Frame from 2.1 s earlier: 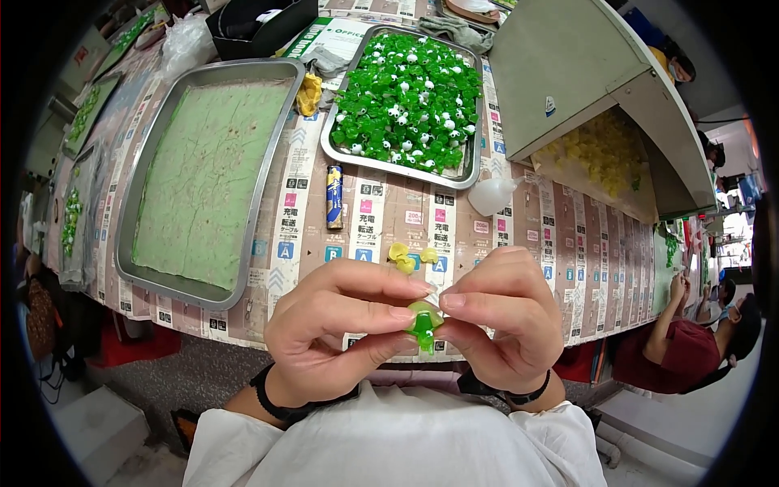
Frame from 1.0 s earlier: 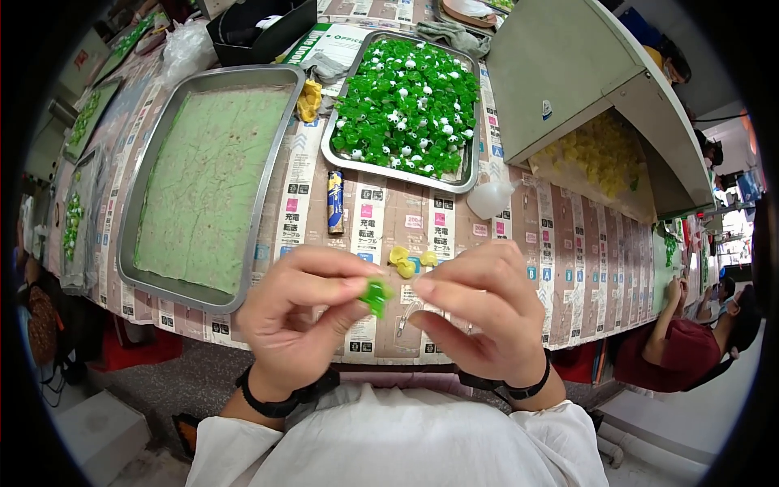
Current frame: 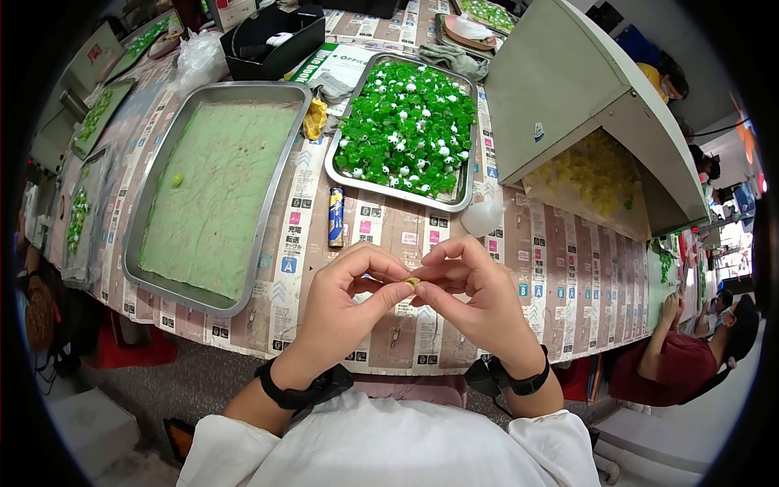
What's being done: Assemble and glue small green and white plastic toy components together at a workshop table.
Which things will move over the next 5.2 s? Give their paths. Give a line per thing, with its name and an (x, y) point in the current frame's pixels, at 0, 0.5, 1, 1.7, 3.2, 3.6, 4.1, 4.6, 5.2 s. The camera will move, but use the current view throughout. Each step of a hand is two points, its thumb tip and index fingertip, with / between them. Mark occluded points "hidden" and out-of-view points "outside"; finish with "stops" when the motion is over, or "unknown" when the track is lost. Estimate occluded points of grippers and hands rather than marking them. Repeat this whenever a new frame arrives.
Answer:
small yellow plastic shell: (413, 281) (382, 280) (399, 276) (391, 276) (394, 284) (402, 292) stops
white plastic glue bottle: (483, 217) (484, 218) (533, 255) (459, 306) (477, 316) (482, 310) (477, 305) (489, 308) (485, 309)
left hand: (403, 292)/(405, 276) (377, 282)/(382, 259) (403, 298)/(403, 250) (397, 297)/(394, 251) (399, 305)/(399, 262) (399, 314)/(404, 268) (399, 311)/(405, 266) unknown
right hand: (421, 289)/(430, 263) (490, 225)/(517, 192) (540, 270)/(549, 223) (428, 326)/(472, 278) (454, 336)/(496, 287) (457, 329)/(494, 276) (451, 322)/(489, 271) (466, 325)/(504, 276) (464, 324)/(501, 278)

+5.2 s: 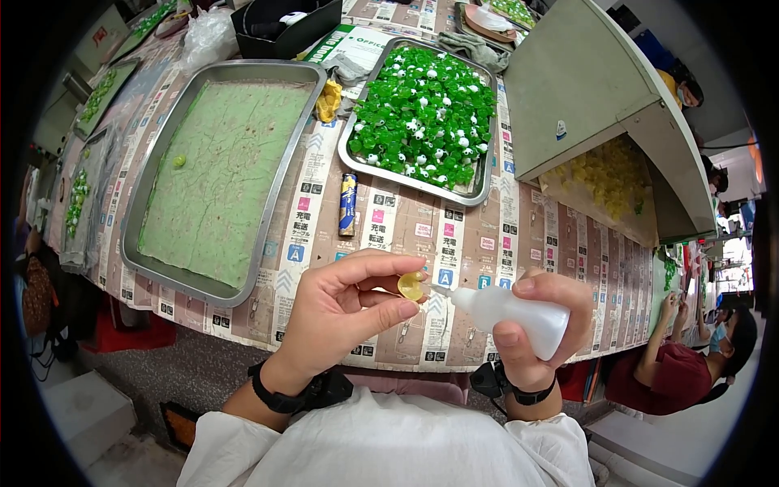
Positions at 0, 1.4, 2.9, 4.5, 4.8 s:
small yellow plastic shell: (411, 286) (350, 260) (380, 269) hidden hidden
white plastic glue bottle: (515, 318) (516, 221) hidden (500, 220) (500, 220)
left hand: (412, 308)/(419, 258) (352, 282)/(350, 236) (378, 283)/(383, 241) (415, 301)/(423, 252) (418, 300)/(423, 261)
right hand: (483, 328)/(526, 282) (507, 230)/(531, 195) (429, 170)/(422, 159) (436, 289)/(436, 277) (438, 302)/(438, 287)

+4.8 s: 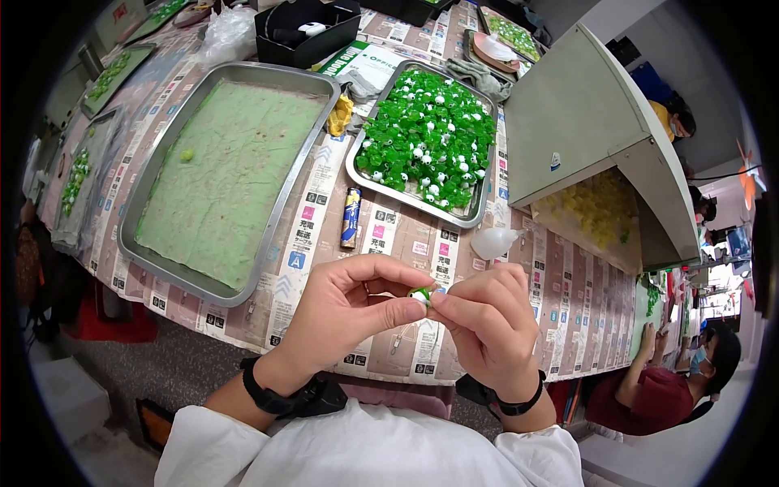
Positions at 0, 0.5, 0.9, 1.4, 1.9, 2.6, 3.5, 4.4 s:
green and white plastic toy: (422, 297) (417, 322) (415, 322) (417, 321) (408, 310) (192, 189) stops
small yellow plastic shell: hidden hidden hidden hidden hidden (403, 276) (399, 272) (349, 265)
left hand: (418, 310)/(425, 275) (414, 319)/(398, 289) (414, 320)/(384, 291) (415, 317)/(390, 295) (405, 311)/(378, 287) (370, 278)/(370, 249) (388, 275)/(400, 258) (338, 251)/(342, 254)
right hand: (436, 313)/(439, 298) (415, 340)/(425, 311) (416, 332)/(425, 310) (417, 341)/(430, 300) (407, 330)/(420, 290) (415, 271)/(418, 266) (409, 306)/(403, 278) (485, 245)/(493, 229)

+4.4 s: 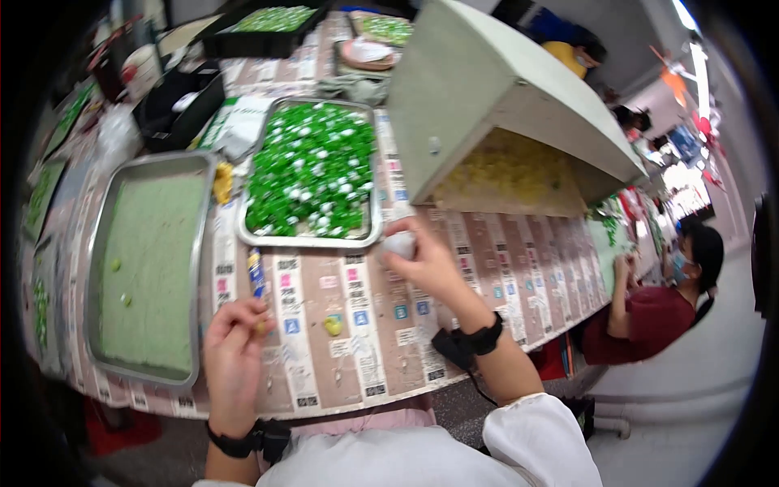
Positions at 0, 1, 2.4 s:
white plastic glue bottle: (398, 246) (370, 258) (390, 357)
small yellow plastic shell: (262, 325) (247, 317) (302, 329)
left hand: (245, 318)/(247, 321) (247, 325)/(248, 296) (309, 350)/(298, 304)
right hand: (384, 256)/(387, 236) (364, 276)/(380, 250) (349, 383)/(375, 336)

